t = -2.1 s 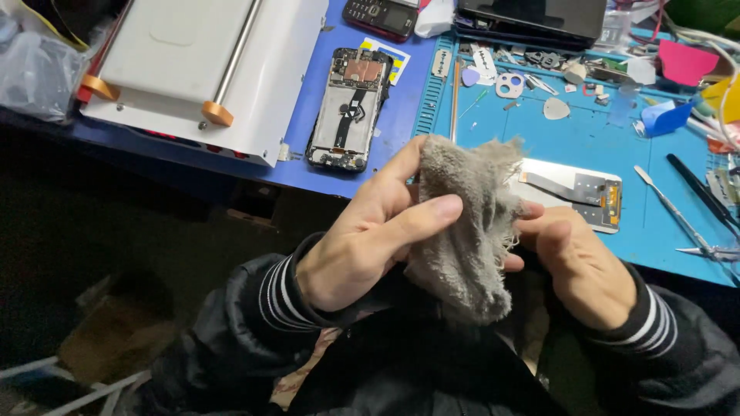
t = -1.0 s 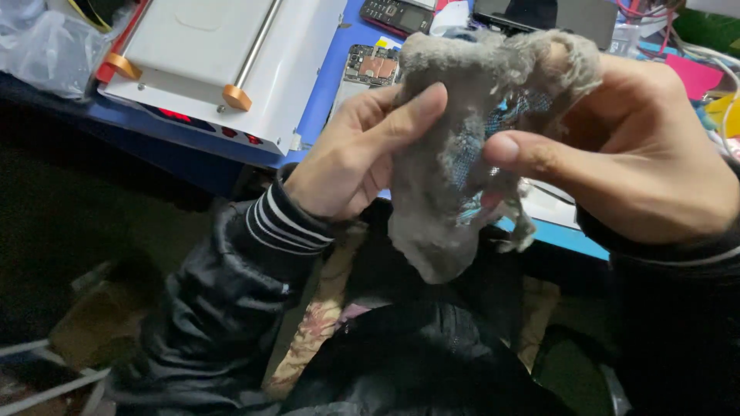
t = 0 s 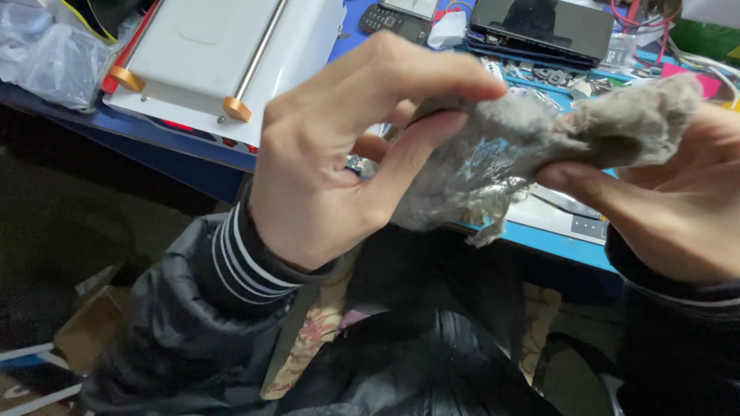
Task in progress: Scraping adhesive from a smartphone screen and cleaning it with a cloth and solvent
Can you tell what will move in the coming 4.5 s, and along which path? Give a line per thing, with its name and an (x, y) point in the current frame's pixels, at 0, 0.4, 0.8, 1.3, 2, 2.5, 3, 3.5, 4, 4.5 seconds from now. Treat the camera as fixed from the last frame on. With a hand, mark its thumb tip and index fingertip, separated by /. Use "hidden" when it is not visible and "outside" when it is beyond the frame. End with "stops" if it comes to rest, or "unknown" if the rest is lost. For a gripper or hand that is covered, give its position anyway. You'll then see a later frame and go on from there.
gray frayed cloth: (526, 150) (502, 177) (534, 203) (519, 226) (443, 227) (401, 226) (386, 228) (398, 249) (370, 268) (357, 267)
clear spray bottle: hidden hidden hidden outside outside outside (427, 71) (509, 314) (498, 354) (420, 313)
left hand: (457, 104)/(490, 93) (443, 85)/(469, 31) (518, 174)/(550, 79) (511, 217)/(532, 176) (420, 207)/(430, 194) (403, 236)/(400, 221) (384, 230)/(385, 232) (403, 235)/(388, 248) (365, 232)/(315, 271) (345, 222)/(306, 265)
right hand: (543, 174)/(563, 133) (572, 195)/(579, 117) (559, 269)/(584, 108) (582, 170)/(539, 152) (459, 175)/(433, 171) outside unknown

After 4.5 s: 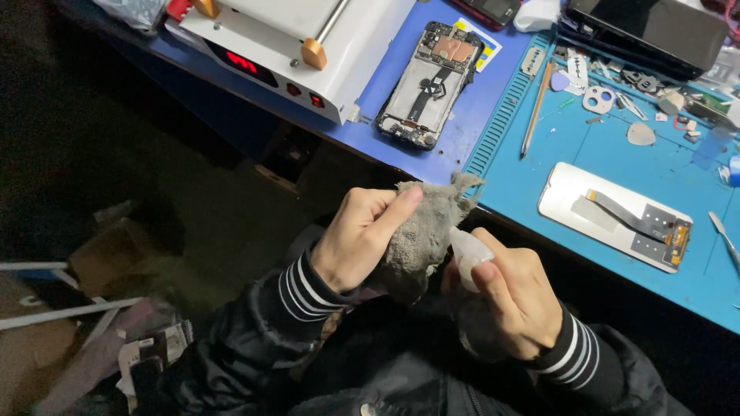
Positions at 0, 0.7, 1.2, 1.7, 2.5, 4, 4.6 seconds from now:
gray frayed cloth: (422, 237) (421, 238) (403, 243) (430, 250) (587, 335) (711, 357) (630, 285)
clear spray bottle: (476, 295) outside outside outside hidden hidden hidden
smartphone screen with flex cable: (614, 216) (614, 216) (614, 216) (614, 216) (614, 216) (629, 239) (623, 220)
left hand: (418, 190)/(371, 225) (414, 208)/(372, 234) (385, 213)/(354, 243) (416, 229)/(390, 260) (606, 305)/(577, 303) (688, 329)/(701, 310) (623, 294)/(632, 290)
right hand: (481, 266)/(454, 282) outside outside outside (593, 340)/(589, 352) (681, 336)/(679, 311) (664, 312)/(635, 278)

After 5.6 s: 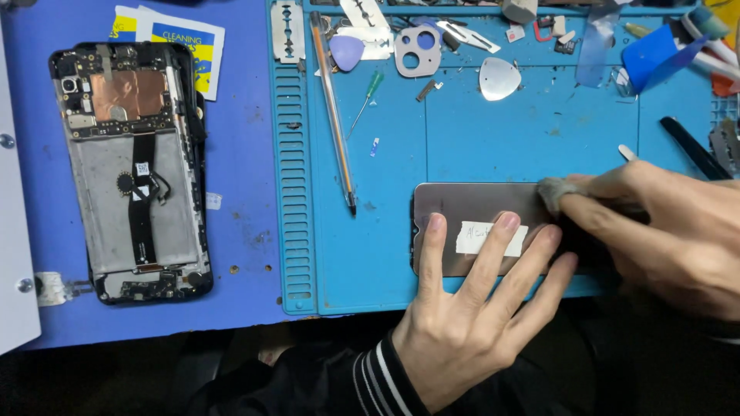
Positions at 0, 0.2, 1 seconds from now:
gray frayed cloth: (557, 194) (524, 199) (533, 198)
right hand: (609, 241)/(552, 209) (580, 227)/(539, 196) (589, 230)/(543, 201)

